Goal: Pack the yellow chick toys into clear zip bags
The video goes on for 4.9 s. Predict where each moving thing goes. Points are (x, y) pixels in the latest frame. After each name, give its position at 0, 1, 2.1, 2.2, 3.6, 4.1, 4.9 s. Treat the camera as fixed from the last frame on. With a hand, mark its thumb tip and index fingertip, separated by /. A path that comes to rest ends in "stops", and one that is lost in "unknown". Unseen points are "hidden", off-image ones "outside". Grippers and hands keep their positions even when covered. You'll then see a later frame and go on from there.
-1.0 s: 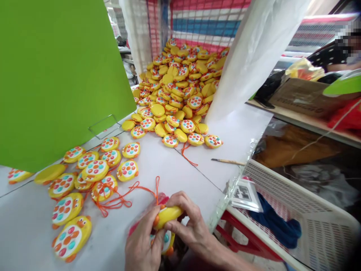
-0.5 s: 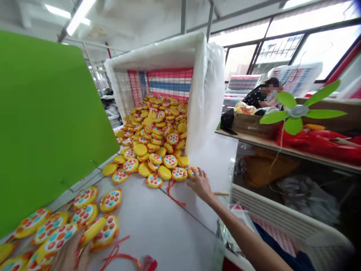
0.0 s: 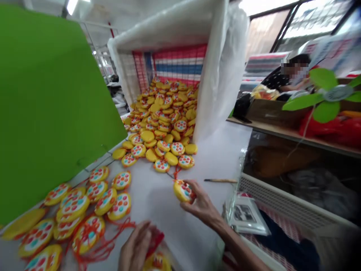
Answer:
yellow chick toy: (184, 191) outside outside outside outside outside outside
right hand: (185, 202)/(183, 182) (144, 270)/(143, 257) outside outside outside outside outside/(154, 232)

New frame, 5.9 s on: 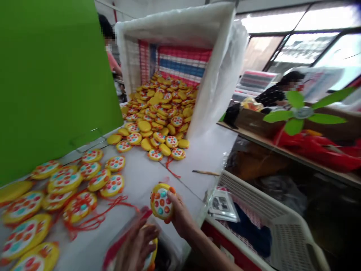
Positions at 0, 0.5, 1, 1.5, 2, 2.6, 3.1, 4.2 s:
yellow chick toy: (162, 202) (138, 231) (137, 238) (130, 243) (126, 252) (122, 261) (119, 266) (120, 266)
left hand: (139, 226)/(148, 217) (133, 230)/(128, 216) (142, 239)/(128, 216) (137, 245)/(125, 222) (116, 245)/(120, 228) (118, 251)/(120, 231) (126, 268)/(117, 235) (123, 269)/(116, 237)
right hand: (164, 193)/(158, 187) (147, 219)/(142, 216) (144, 220)/(138, 217) (144, 229)/(137, 214) (136, 242)/(132, 225) (135, 244)/(129, 234) (132, 259)/(127, 235) (138, 249)/(128, 237)

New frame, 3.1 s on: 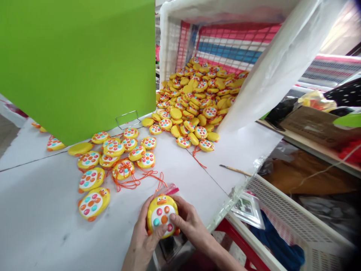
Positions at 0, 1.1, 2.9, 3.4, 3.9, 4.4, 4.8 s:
yellow chick toy: (162, 215) (162, 216) hidden (117, 153) stops
yellow chick toy: (206, 145) (206, 145) (207, 147) (198, 158) (192, 161) (180, 183) (175, 188)
orange-red string loop: (199, 159) (199, 159) (199, 159) (193, 181) (180, 170) stops
right hand: (172, 215)/(165, 198) (177, 209)/(166, 199) (206, 153)/(210, 145) (210, 161)/(205, 160) (190, 163)/(194, 151) (185, 188)/(184, 167) (187, 189)/(180, 174)

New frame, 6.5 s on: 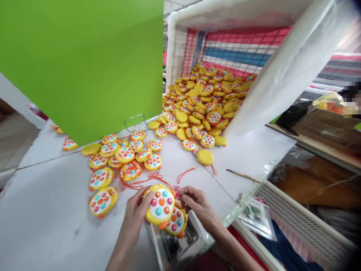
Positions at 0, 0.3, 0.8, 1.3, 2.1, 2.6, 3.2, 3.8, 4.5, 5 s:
yellow chick toy: (160, 205) (163, 206) (165, 202) (168, 202) (144, 174) (146, 189) stops
yellow chick toy: (205, 157) (205, 157) (205, 157) (205, 157) (205, 157) (201, 157) (168, 194) (168, 202) stops
left hand: (154, 190)/(155, 184) (159, 192)/(159, 186) (165, 197)/(161, 187) (163, 198)/(157, 186) (144, 173)/(134, 166) (143, 183)/(144, 181) (157, 185)/(161, 181) (158, 192)/(158, 186) (166, 199)/(160, 186) (167, 196)/(160, 187)
right hand: (180, 193)/(179, 198) (175, 199)/(169, 192) (174, 199)/(168, 193) (173, 204)/(170, 192) (194, 173)/(192, 170) (199, 159)/(202, 150) (169, 209)/(165, 176) (175, 195)/(169, 196) (177, 197)/(171, 186) (177, 196)/(174, 194)

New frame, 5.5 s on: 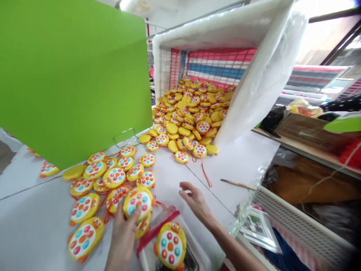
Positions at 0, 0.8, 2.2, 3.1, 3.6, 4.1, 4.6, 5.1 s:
yellow chick toy: (138, 203) (129, 166) stops
yellow chick toy: (182, 157) (167, 183) (161, 222) (119, 197) (126, 189) stops
yellow chick toy: (162, 139) (162, 139) (162, 139) (162, 139) (161, 139) (152, 149) (159, 216) (172, 259)
left hand: (142, 204)/(131, 193) (158, 199)/(153, 190) (170, 226)/(153, 205) (124, 188)/(122, 183) unknown
right hand: (180, 191)/(178, 187) (169, 188)/(166, 190) (171, 219)/(168, 217) (175, 190)/(173, 191) (158, 144)/(158, 142) (154, 150)/(152, 152) (174, 204)/(169, 195) (183, 247)/(173, 235)

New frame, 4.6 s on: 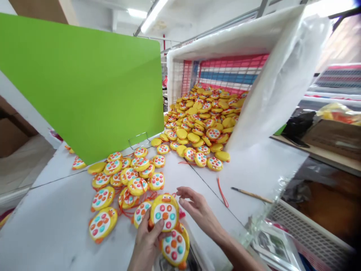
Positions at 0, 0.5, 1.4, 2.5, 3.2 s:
yellow chick toy: (165, 212) outside (193, 268) (174, 213) (169, 220)
left hand: (166, 216)/(157, 201) (180, 262)/(160, 225) (181, 257)/(165, 223) (174, 227)/(163, 211) (171, 233)/(165, 213)
right hand: (178, 201)/(174, 192) (183, 238)/(175, 228) (195, 252)/(187, 235) (180, 218)/(175, 206) (179, 219)/(173, 209)

